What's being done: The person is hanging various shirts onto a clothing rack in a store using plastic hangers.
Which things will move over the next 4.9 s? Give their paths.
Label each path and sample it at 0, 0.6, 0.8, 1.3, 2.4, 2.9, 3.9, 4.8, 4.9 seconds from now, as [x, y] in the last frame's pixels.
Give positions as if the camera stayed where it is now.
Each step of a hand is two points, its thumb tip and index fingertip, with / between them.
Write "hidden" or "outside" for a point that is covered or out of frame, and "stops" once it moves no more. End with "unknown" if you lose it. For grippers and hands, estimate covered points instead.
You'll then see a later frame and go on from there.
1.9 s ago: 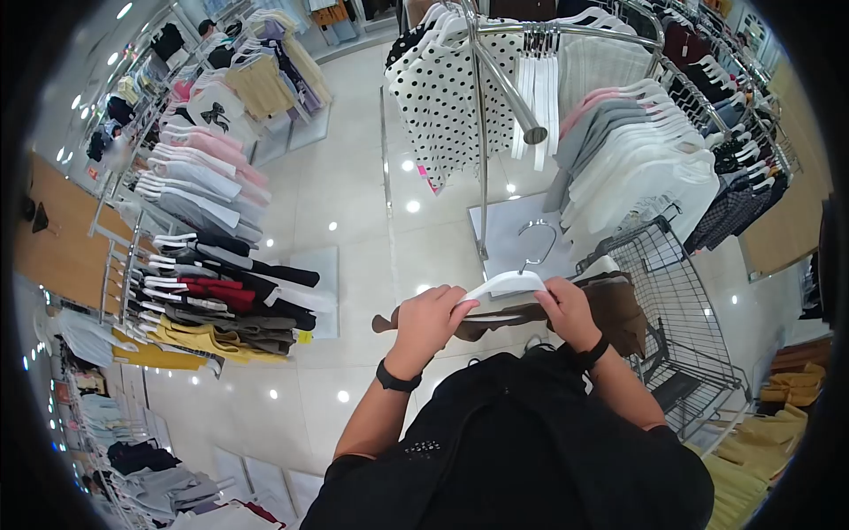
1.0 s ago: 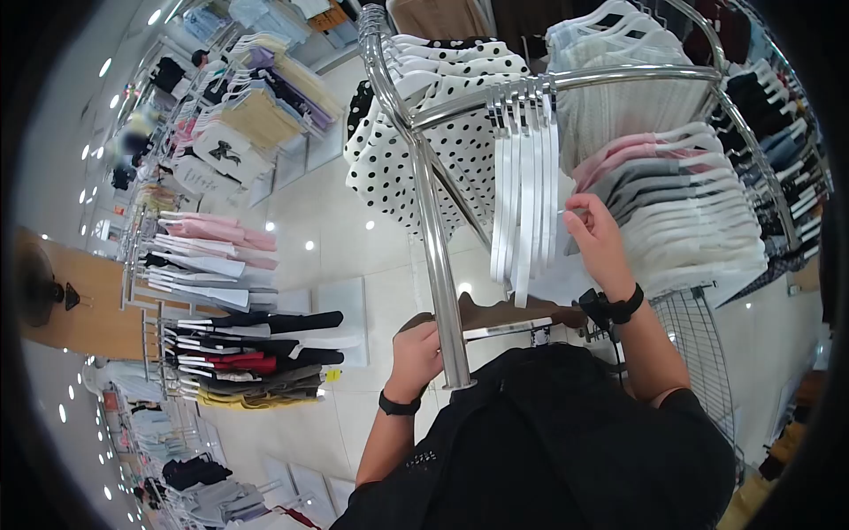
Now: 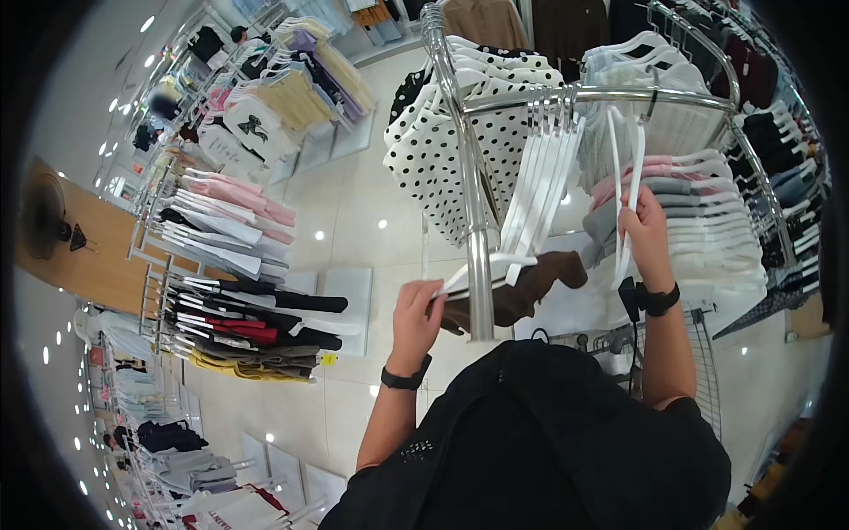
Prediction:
brown short-sleeved shirt: [520, 289] [500, 283] stops
white plastic hanger: [486, 264] [493, 243] stops
brown short-sleeved shirt: [596, 406] [596, 406] [596, 406] [596, 406] [629, 417] outside outside [405, 501] [412, 494]
white plastic hanger: [629, 185] [611, 415] [620, 446] [629, 489] [649, 505] [653, 502] outside [488, 528] [496, 529]
left hand: [445, 295]/[442, 285] [471, 393]/[478, 391] [473, 413]/[476, 415] [463, 444]/[464, 445] [638, 441]/[639, 435] unknown
right hand: [623, 204]/[621, 196] [599, 425]/[606, 423] [595, 461]/[604, 460] [621, 507]/[628, 505] [614, 523]/[627, 515] [628, 519]/[637, 512] outside [474, 527]/[483, 523] [485, 526]/outside

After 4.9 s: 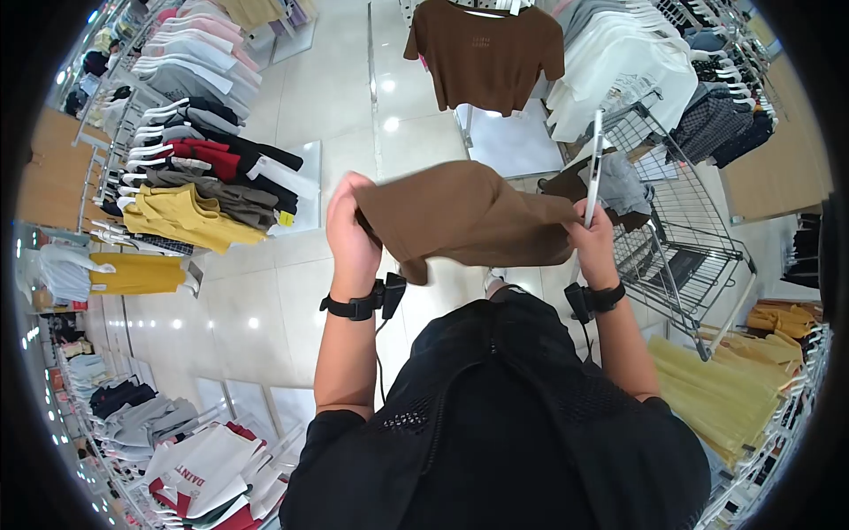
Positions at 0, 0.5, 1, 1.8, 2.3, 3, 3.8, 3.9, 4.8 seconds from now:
brown short-sleeved shirt: [458, 216] [559, 148] [582, 142] [578, 155] [463, 221] [521, 311] [640, 319] [645, 324] [547, 372]
white plastic hanger: [593, 172] [580, 93] [568, 73] [610, 130] [530, 167] [628, 221] [632, 321] [628, 324] [544, 349]
left hand: [358, 195]/[375, 200] [528, 152]/[529, 133] [553, 140]/[561, 127] [548, 144]/[540, 160] [468, 204]/[468, 222] [531, 273]/[526, 287] [616, 288]/[606, 285] [617, 302]/[609, 298] [529, 357]/[527, 350]
right hand: [568, 216]/[580, 215] [568, 162]/[571, 147] [581, 144]/[571, 128] [590, 166]/[584, 163] [535, 220]/[533, 212] [668, 247]/[639, 264] [636, 314]/[631, 319] [637, 315]/[632, 322] [559, 349]/[554, 343]

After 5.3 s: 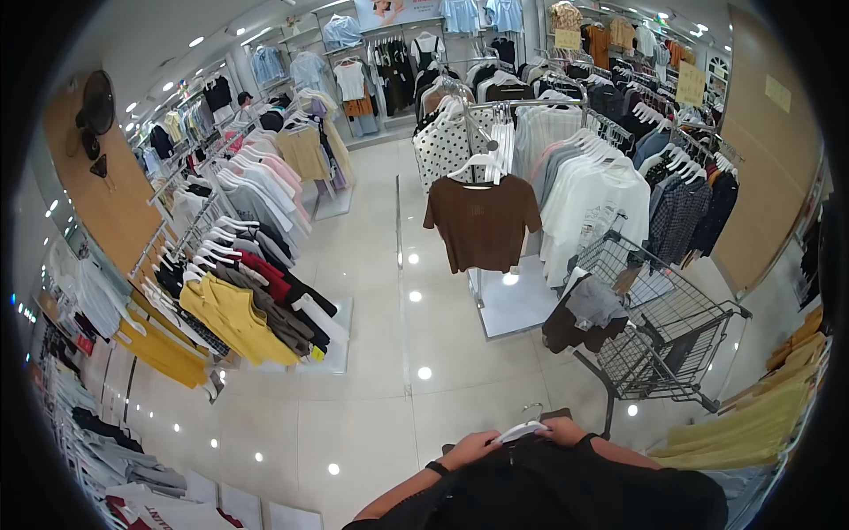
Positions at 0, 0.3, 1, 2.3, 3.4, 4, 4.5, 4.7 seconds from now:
brown short-sleeved shirt: [520, 437] [519, 431] [557, 349] [486, 189] [495, 179] [490, 174] [499, 176] [498, 181]
white plastic hanger: [521, 429] [516, 417] [556, 332] [491, 180] [491, 178] [484, 170] [489, 172] [489, 177]
left hand: [500, 439]/[501, 436] [496, 427]/[493, 425] [545, 333]/[538, 337] [477, 180]/[478, 177] [483, 182]/[482, 179] [479, 172]/[477, 172] [482, 173]/[475, 174] [478, 179]/[474, 179]
right hand: [536, 431]/[541, 428] [536, 423]/[540, 423] [575, 335]/[575, 339] [507, 186]/[513, 185] [508, 177]/[513, 174] [501, 169]/[503, 169] [491, 131]/[512, 115] [502, 128]/[517, 113]

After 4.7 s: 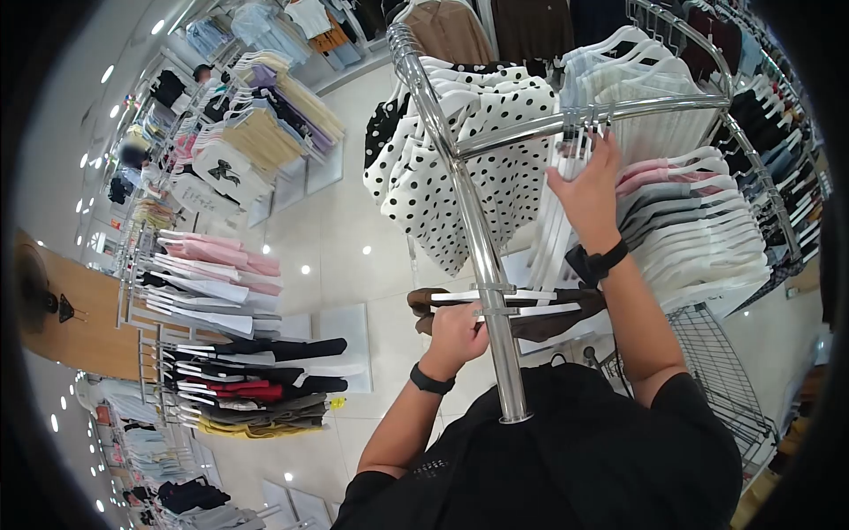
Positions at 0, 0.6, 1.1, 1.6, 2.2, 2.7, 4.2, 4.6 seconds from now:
brown short-sleeved shirt: [537, 325] [538, 325] [543, 337] [526, 331] [518, 310] [514, 320] [509, 308] [509, 308]
white plastic hanger: [520, 311] [523, 306] [515, 316] [521, 311] [517, 286] [514, 293] stops
bunch of white hangers: [562, 199] [596, 198] [594, 197] [581, 182] [575, 181] [596, 193] [616, 185] [616, 185]
left hand: [496, 318]/[487, 316] [503, 311]/[502, 306] [496, 317]/[482, 311] [507, 308]/[485, 314] [500, 295]/[481, 269] [496, 300]/[483, 282] [543, 263]/[509, 275] [540, 261]/[513, 281]
right hand: [555, 165]/[594, 128] [596, 159]/[628, 121] [597, 143]/[632, 112] [593, 131]/[627, 113] [593, 130]/[625, 115] [605, 148]/[632, 121] [603, 118]/[610, 116] [622, 93]/[593, 64]

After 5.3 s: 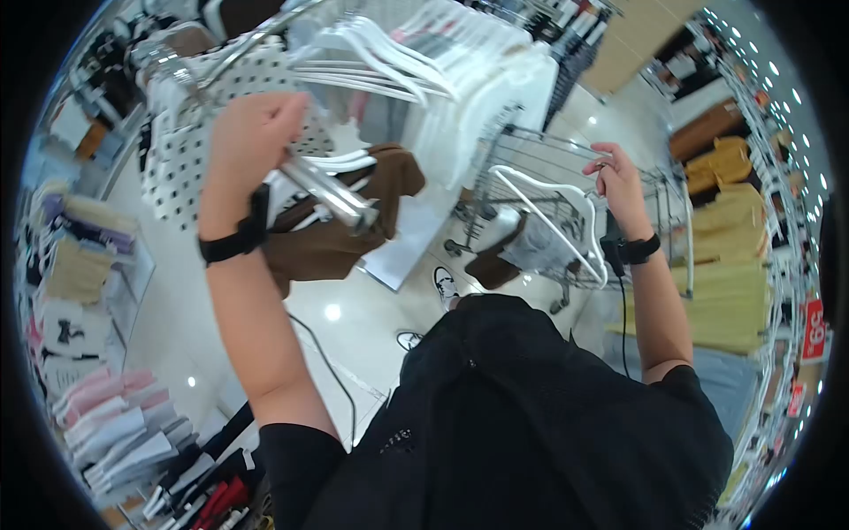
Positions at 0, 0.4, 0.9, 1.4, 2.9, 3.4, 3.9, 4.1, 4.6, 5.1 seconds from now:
gray shirt: [537, 245] [537, 245] [537, 245] [549, 239] [555, 263] [566, 247] [607, 233] [626, 239] [647, 240] [644, 364]
white plastic hanger: [557, 212] [589, 247] [596, 223] [586, 226] [604, 259] [614, 262] [637, 231] [655, 222] [673, 195] [650, 275]
left hand: [303, 93]/[289, 131] [277, 89]/[287, 88] [554, 214]/[554, 207] [548, 237]/[540, 231] [548, 361]/[542, 365] [567, 294]/[563, 297] [620, 266]/[613, 259] [625, 260]/[616, 253] [616, 265]/[615, 245] [674, 401]/[667, 407]
right hand: [605, 169]/[591, 149] [624, 216]/[616, 212] [612, 207]/[607, 190] [604, 232]/[594, 223] [584, 264]/[586, 243] [602, 275]/[601, 253] [644, 254]/[640, 230] [661, 244]/[658, 218] [677, 214]/[680, 196] [658, 288]/[654, 276]

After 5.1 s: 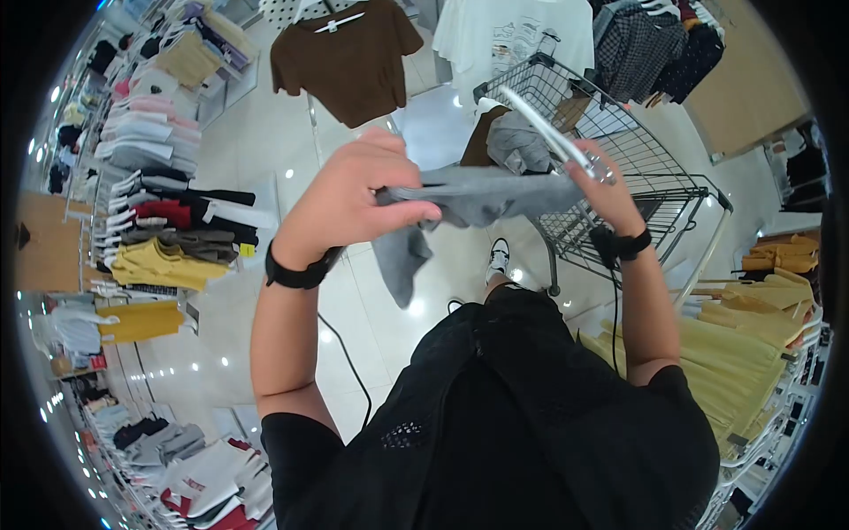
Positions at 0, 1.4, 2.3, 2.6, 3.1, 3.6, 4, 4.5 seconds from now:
gray shirt: [471, 199] [487, 190] [395, 161] [352, 159] [353, 115] [334, 24] [340, 33] [352, 29]
white plastic hanger: [554, 135] [506, 203] [402, 132] [358, 135] [364, 95] [332, 5] [330, 24] [336, 21]
left hand: [435, 213]/[409, 200] [481, 219]/[475, 207] [368, 165]/[362, 161] [324, 160]/[322, 156] [328, 104]/[328, 100] [302, 30]/[296, 28] [302, 41]/[301, 38] [308, 40]/[305, 34]
right hand: [569, 164]/[568, 147] [509, 200]/[509, 203] [434, 147]/[444, 138] [378, 142]/[386, 127] [390, 102]/[397, 87] [373, 2]/outside [381, 18]/[383, 11] [386, 12]/[387, 4]

